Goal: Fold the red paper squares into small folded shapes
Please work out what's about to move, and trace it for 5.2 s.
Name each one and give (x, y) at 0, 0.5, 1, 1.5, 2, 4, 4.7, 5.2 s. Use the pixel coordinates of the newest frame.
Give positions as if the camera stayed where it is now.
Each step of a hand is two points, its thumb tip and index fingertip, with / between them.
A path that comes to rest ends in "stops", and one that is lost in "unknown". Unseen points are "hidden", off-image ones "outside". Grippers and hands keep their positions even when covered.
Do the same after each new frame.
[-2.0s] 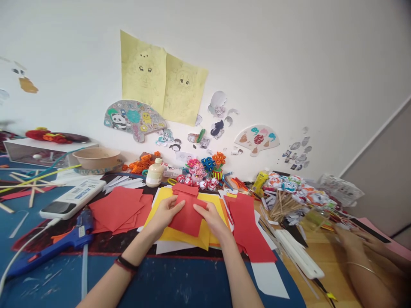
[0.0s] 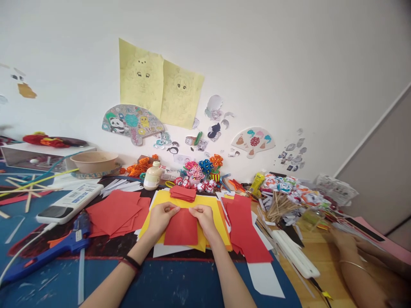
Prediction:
red paper square: (182, 228) (183, 225) (182, 217) (182, 214) (180, 214) (182, 206) (183, 208) (180, 202)
left hand: (181, 207)/(179, 210) (177, 205)/(176, 207) (180, 207)/(178, 205) (179, 207)/(168, 216) (179, 206)/(174, 213) unknown
right hand: (190, 209)/(190, 212) (192, 207)/(192, 211) (191, 211)/(195, 196) (188, 214)/(187, 210) (189, 212)/(187, 208) (189, 207)/(190, 216) (186, 214)/(189, 221) (188, 209)/(188, 210)

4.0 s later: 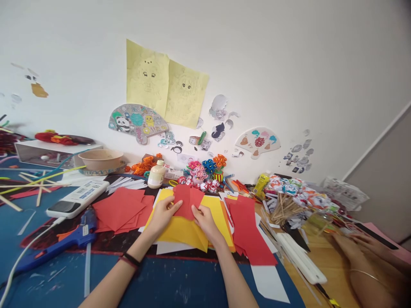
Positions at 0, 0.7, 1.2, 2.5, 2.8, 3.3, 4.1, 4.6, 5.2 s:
red paper square: (187, 204) (188, 206) (186, 200) (184, 190) stops
red paper square: (120, 209) (120, 209) (120, 209) (120, 206) (179, 195) (195, 190) (186, 201) (180, 202) (180, 201)
right hand: (193, 206)/(193, 215) (189, 213)/(192, 220) (191, 208)/(192, 209) (195, 200)/(193, 204) (200, 191)/(185, 194) (199, 194)/(198, 190) (183, 204)/(187, 213) (191, 196)/(187, 209) (188, 197)/(187, 202)

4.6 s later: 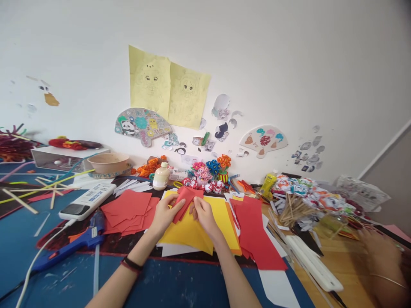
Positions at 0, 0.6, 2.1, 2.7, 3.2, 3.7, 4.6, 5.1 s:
red paper square: (184, 204) (184, 204) (188, 215) (191, 208) (194, 203) (188, 212) (206, 205) (186, 222)
left hand: (186, 200)/(186, 198) (187, 201)/(187, 201) (187, 202)/(179, 215) (187, 203)/(181, 216) (187, 202)/(184, 215) (184, 202)/(187, 206) (186, 203)/(187, 208) (184, 203)/(183, 209)
right hand: (195, 198)/(192, 211) (192, 199)/(191, 204) (196, 201)/(196, 209) (200, 198)/(199, 204) (206, 195)/(204, 201) (197, 204)/(195, 208) (216, 193)/(215, 196) (190, 211)/(188, 213)

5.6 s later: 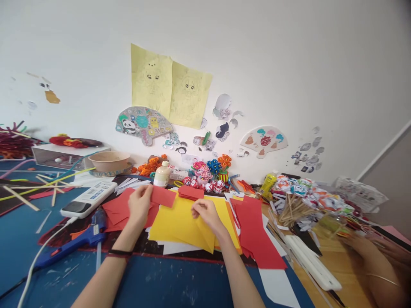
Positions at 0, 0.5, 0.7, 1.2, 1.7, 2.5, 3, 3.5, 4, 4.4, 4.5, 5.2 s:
red paper square: (162, 197) (187, 207) (189, 208) (192, 204) (194, 205) (191, 220) (199, 207) (186, 223) (164, 195) (191, 207) (194, 211) (197, 213)
left hand: (154, 186)/(158, 189) (183, 195)/(184, 194) (188, 202)/(187, 191) (183, 199)/(181, 189) (186, 207)/(196, 196) (191, 206)/(190, 213) (188, 202)/(187, 201) (185, 202)/(182, 205) (155, 184)/(153, 184) (187, 202)/(182, 206) (191, 206)/(184, 211) (190, 214)/(185, 224)
right hand: (194, 206)/(191, 211) (184, 214)/(186, 196) (184, 213)/(186, 196) (204, 199)/(198, 192) (200, 200)/(200, 193) (194, 202)/(193, 204) (210, 195)/(207, 198) (188, 211)/(187, 211) (191, 207)/(189, 209) (199, 198)/(197, 203) (199, 198)/(197, 204) (203, 197)/(204, 207)

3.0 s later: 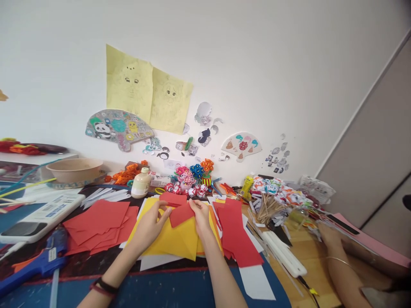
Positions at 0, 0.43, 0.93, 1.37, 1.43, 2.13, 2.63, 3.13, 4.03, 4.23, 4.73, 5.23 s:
red paper square: (181, 214) (167, 233) (143, 204) (172, 215) (175, 219) (179, 221) (180, 220) (171, 227) (171, 227) (175, 224) (175, 228) (194, 212)
left hand: (169, 210)/(169, 208) (166, 210)/(163, 214) (133, 193)/(130, 194) (168, 209)/(162, 214) (172, 213)/(165, 220) (171, 222)/(165, 233) (166, 211)/(166, 217) (172, 211)/(170, 213) (174, 212)/(173, 212) (181, 223)/(177, 210) (173, 215)/(172, 222) (168, 219)/(168, 224)
right hand: (192, 201)/(190, 203) (169, 219)/(168, 219) (172, 214)/(170, 217) (181, 204)/(179, 210) (181, 204)/(179, 210) (185, 203)/(186, 213) (188, 201)/(187, 211) (177, 205)/(174, 209) (177, 206)/(175, 212) (181, 205)/(178, 210) (179, 205)/(175, 208) (198, 202)/(196, 204)

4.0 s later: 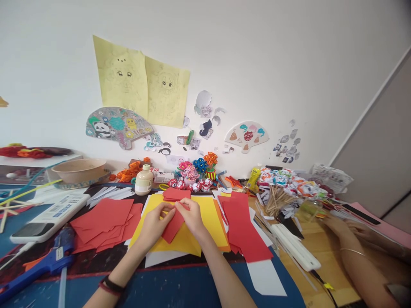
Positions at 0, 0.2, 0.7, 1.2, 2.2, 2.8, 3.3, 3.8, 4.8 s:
red paper square: (173, 224) (178, 221) (178, 225) (197, 207) (183, 213) (182, 206) (175, 222) (177, 232) (173, 233)
left hand: (176, 209)/(175, 208) (184, 219)/(180, 206) (175, 211)/(175, 218) (171, 215)/(171, 220) (181, 221)/(181, 206) (179, 210)/(177, 203) (172, 204)/(176, 204) (174, 208)/(175, 211) (173, 208)/(175, 211)
right hand: (179, 202)/(177, 209) (183, 201)/(181, 206) (181, 201)/(177, 205) (201, 197)/(199, 199) (192, 198)/(188, 195) (185, 200)/(185, 189) (181, 205)/(178, 203) (178, 209)/(179, 210) (177, 209)/(175, 212)

